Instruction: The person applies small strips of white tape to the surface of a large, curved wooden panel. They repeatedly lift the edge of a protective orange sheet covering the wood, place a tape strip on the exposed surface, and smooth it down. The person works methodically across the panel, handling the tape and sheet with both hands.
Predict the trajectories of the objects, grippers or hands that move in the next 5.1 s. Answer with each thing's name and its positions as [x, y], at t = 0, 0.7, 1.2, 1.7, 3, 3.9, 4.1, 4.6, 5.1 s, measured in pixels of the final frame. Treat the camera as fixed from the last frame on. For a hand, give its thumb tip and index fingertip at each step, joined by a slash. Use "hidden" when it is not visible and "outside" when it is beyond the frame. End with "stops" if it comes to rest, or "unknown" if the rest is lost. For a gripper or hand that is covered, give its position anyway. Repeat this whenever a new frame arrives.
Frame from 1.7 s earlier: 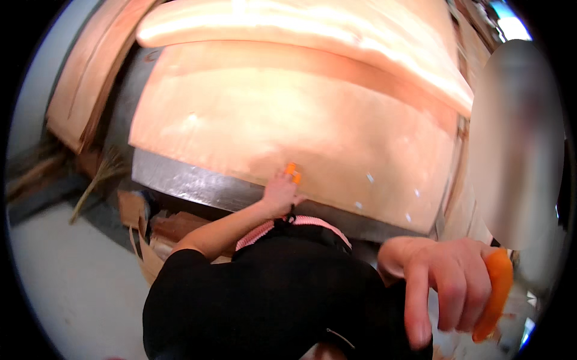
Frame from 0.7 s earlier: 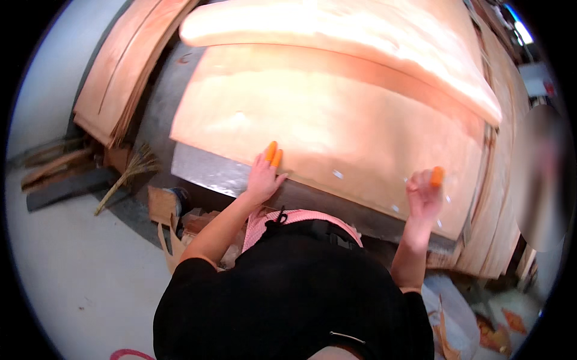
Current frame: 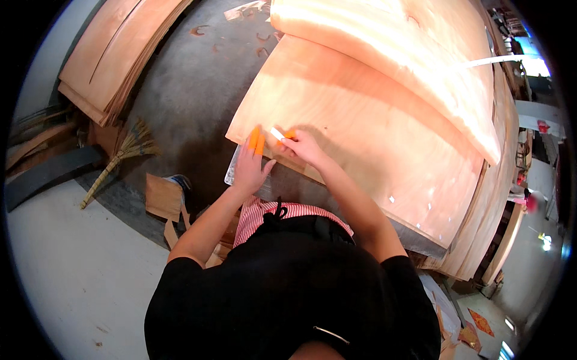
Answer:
thin wood veneer sheet: [415, 58] [415, 58] [415, 58] [415, 58] [396, 66] [372, 134] [382, 142] [376, 131] [364, 129]
long white tape strip: [491, 60] [491, 60] [491, 60] [491, 60] [491, 60] [491, 60] [491, 60] [475, 49] [419, 161]
short white tape piece: [278, 134] [315, 127] [406, 173] [407, 170] [407, 170] hidden hidden hidden hidden
left hand: [275, 165]/[264, 139] [278, 166]/[270, 136] [269, 163]/[264, 135] [267, 164]/[263, 137] [337, 58]/[319, 41] [278, 183]/[278, 162] [370, 120]/[371, 91] [516, 74]/[514, 65] [423, 188]/[425, 185]
right hand: [284, 141]/[283, 144] [318, 133]/[315, 134] [400, 175]/[402, 177] [407, 173]/[408, 174] [368, 185]/[384, 179] [387, 201]/[394, 197] [396, 219]/[401, 216] [408, 236]/[410, 231] [461, 187]/[463, 171]

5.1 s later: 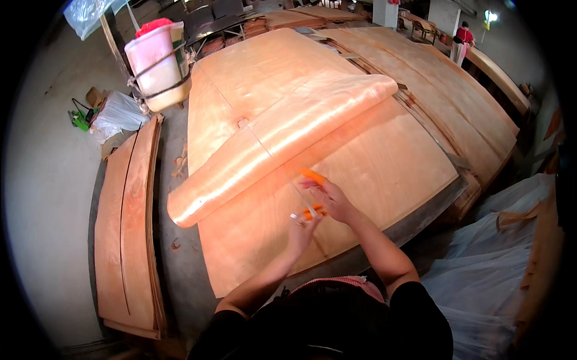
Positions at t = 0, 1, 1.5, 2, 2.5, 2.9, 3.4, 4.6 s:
long white tape strip: [305, 203] [300, 224] [333, 230] [313, 248] [319, 249] [322, 247] [298, 238] [302, 193]
left hand: [317, 216]/[321, 210] [267, 192]/[283, 181] [320, 243]/[331, 250] [293, 276]/[298, 278] [268, 275]/[265, 277] [289, 286]/[274, 273] [284, 278]/[272, 265] [282, 259]/[269, 247]
right hand: [315, 188]/[307, 178] [338, 207]/[329, 209] [329, 245]/[325, 235] [293, 281]/[287, 275] [282, 271]/[286, 275] [282, 271]/[287, 274] [269, 236]/[273, 238] [304, 148]/[295, 152]

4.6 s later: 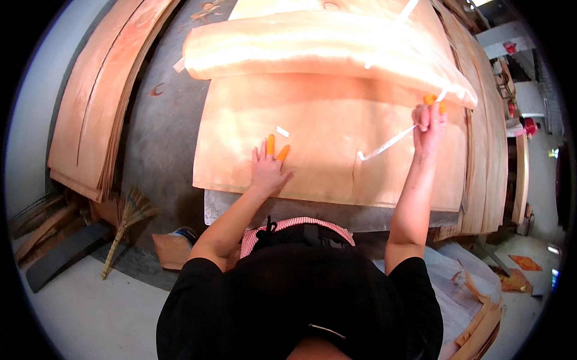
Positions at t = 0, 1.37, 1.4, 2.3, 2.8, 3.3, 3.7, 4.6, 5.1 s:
long white tape strip: [397, 138] [387, 219] [388, 220] [351, 159] [381, 146] [431, 242] [438, 249] [400, 216] [398, 226]
left hand: [292, 172]/[285, 150] [335, 212]/[343, 190] [335, 212]/[343, 189] [351, 186]/[349, 161] [344, 185]/[346, 155] [345, 186]/[348, 156] [331, 186]/[340, 165] [385, 211]/[394, 193] [383, 211]/[392, 195]
right hand: [436, 103]/[426, 97] [347, 187]/[346, 188] [348, 188]/[347, 189] [349, 159]/[349, 161] [383, 148]/[384, 151] [460, 252]/[461, 246] [452, 244]/[452, 234] [393, 192]/[390, 192] [404, 185]/[402, 183]

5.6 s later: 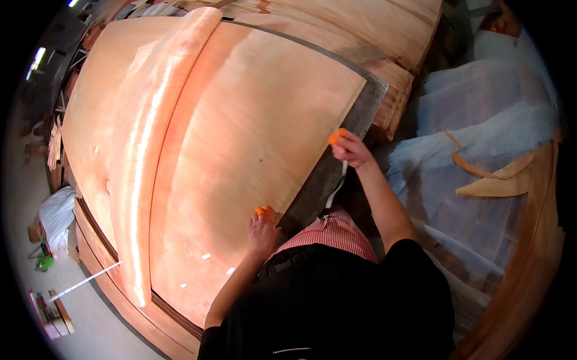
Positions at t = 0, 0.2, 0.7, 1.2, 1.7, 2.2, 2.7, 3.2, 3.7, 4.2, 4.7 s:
long white tape strip: [343, 175] [370, 151] [395, 141] [373, 110] [364, 97] [335, 81] [323, 82] [362, 17] [410, 60] [341, 89] [323, 109]
curled wood veneer sheet: [144, 148] [144, 148] [144, 148] [144, 148] [144, 148] [144, 148] [144, 148] [144, 148] [144, 148] [160, 139] [168, 144]
left hand: [279, 229]/[269, 215] [279, 224]/[270, 209] [281, 222]/[269, 209] [334, 134]/[327, 118] [353, 125]/[343, 107] [339, 109]/[330, 99] [332, 101]/[318, 82] [336, 103]/[321, 82] [293, 141]/[274, 125] [159, 204]/[139, 204] [170, 216]/[149, 220]
right hand: [339, 138]/[333, 138] [377, 125]/[369, 126] [386, 113]/[377, 112] [348, 97]/[349, 100] [359, 92]/[359, 92] [325, 78]/[326, 81] [325, 80]/[324, 79] [394, 19]/[388, 17] [438, 46]/[432, 50] [358, 58]/[348, 53] [335, 71]/[317, 62]

